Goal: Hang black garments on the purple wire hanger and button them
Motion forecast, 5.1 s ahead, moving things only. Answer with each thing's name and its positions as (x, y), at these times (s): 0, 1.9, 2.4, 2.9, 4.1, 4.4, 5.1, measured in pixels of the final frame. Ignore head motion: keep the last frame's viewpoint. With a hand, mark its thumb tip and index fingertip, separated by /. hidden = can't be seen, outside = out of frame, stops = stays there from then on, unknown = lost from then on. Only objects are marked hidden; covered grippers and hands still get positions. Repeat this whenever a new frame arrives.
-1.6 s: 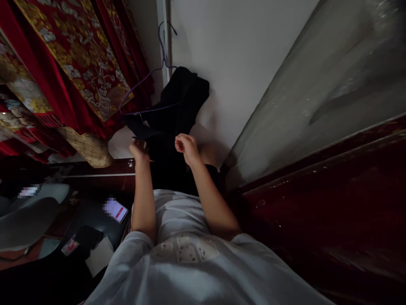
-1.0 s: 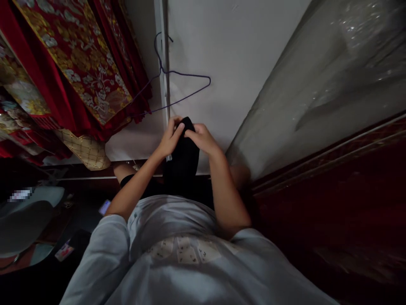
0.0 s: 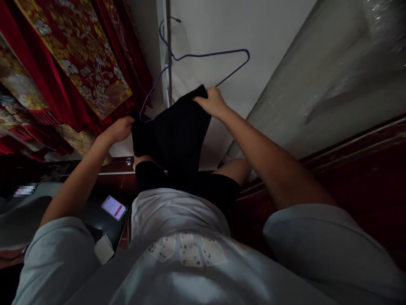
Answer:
black short-sleeved shirt: (174, 140) (171, 116) (172, 129) (170, 149) (174, 119) (176, 116) (178, 115)
purple wire hanger: (184, 76) (162, 63) (136, 77) (169, 107) (172, 80) stops
left hand: (133, 128)/(136, 131) (145, 75)/(138, 78) (139, 78)/(144, 79) (190, 100)/(193, 90) (175, 147)/(173, 145) (181, 149)/(180, 150) (179, 155)/(180, 151)
right hand: (193, 100)/(199, 104) (249, 54)/(209, 78) (173, 97)/(174, 92) unknown

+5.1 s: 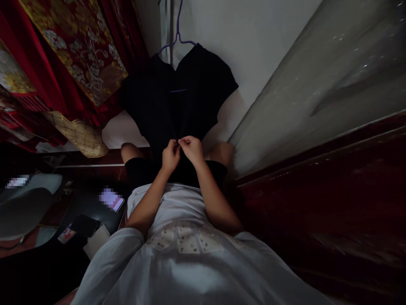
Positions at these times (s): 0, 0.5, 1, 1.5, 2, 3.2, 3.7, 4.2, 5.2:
black short-sleeved shirt: (178, 103) (176, 101) (177, 105) (177, 107) (166, 102) (175, 130) (175, 128) (176, 125) (193, 100)
purple wire hanger: (178, 59) (178, 59) (178, 59) (178, 59) (178, 59) (178, 59) (178, 59) (178, 59) (179, 36)
left hand: (178, 147)/(179, 142) (174, 146)/(177, 146) (177, 146)/(179, 145) (175, 63)/(176, 57) (120, 54)/(128, 78) (166, 148)/(164, 147) (141, 115)/(135, 118) (141, 77)/(150, 68) (146, 67)/(150, 45)
right hand: (178, 140)/(179, 142) (179, 142)/(179, 148) (180, 69)/(178, 79) (177, 52)/(179, 69) (174, 106)/(174, 114) (167, 97)/(173, 101) (194, 84)/(206, 92) (197, 88)/(202, 91) unknown

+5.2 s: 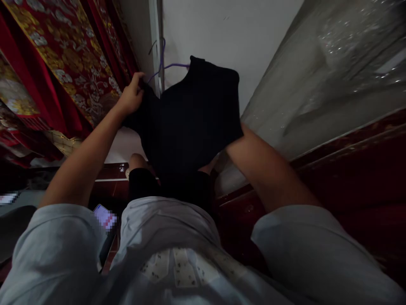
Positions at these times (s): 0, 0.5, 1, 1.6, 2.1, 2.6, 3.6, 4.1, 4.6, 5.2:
black short-sleeved shirt: (184, 120) (171, 131) (174, 106) (147, 137) (168, 102) (175, 121) (162, 125) (160, 123) (157, 128) (163, 129)
purple wire hanger: (166, 76) (164, 80) (162, 36) (129, 107) (149, 56) (160, 87) (157, 85) stops
left hand: (143, 93)/(146, 77) (132, 94)/(135, 92) (130, 41)/(142, 53) (123, 95)/(122, 95) (133, 117)/(143, 103) (157, 144)/(152, 146) (157, 137)/(153, 114) (164, 149)/(161, 147) (156, 154)/(156, 154) (160, 91)/(163, 93)

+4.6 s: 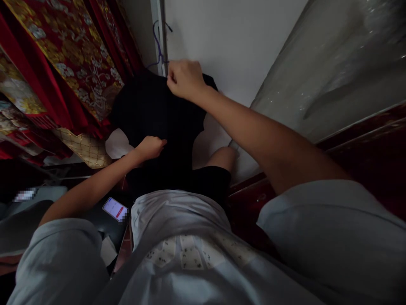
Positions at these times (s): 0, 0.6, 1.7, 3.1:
black short-sleeved shirt: (162, 120) (168, 121) (166, 122) (172, 131)
left hand: (162, 147)/(162, 147) (164, 80)/(167, 82) (124, 114)/(120, 114) (147, 141)/(142, 140)
right hand: (171, 80)/(168, 81) (168, 78)/(174, 85) (170, 124)/(170, 124) (186, 88)/(182, 82)

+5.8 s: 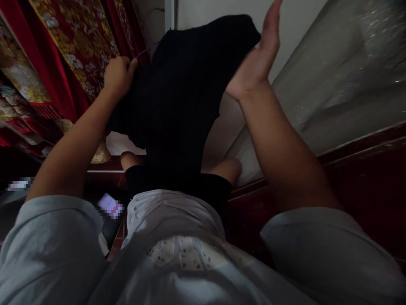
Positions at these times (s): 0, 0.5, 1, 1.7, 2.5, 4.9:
black short-sleeved shirt: (181, 97) (166, 146) (178, 114) (177, 117) (182, 113) (180, 115)
purple wire hanger: (148, 53) (152, 87) (195, 76) (181, 74) stops
left hand: (136, 57)/(137, 71) (162, 76)/(162, 86) (127, 70)/(142, 81) (154, 134)/(154, 133) (174, 152)/(176, 151) (181, 160)/(183, 162)

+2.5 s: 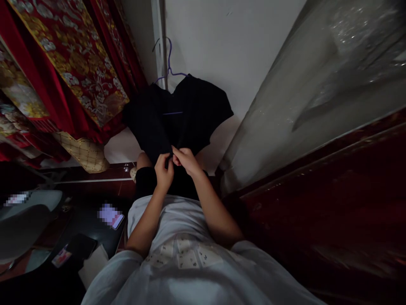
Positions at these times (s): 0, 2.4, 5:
black short-sleeved shirt: (176, 123) (175, 124) (163, 163)
left hand: (170, 160)/(173, 158) (179, 168)/(181, 169) (167, 132)/(167, 135)
right hand: (167, 146)/(175, 162) (176, 117)/(178, 114) (163, 149)/(163, 146)

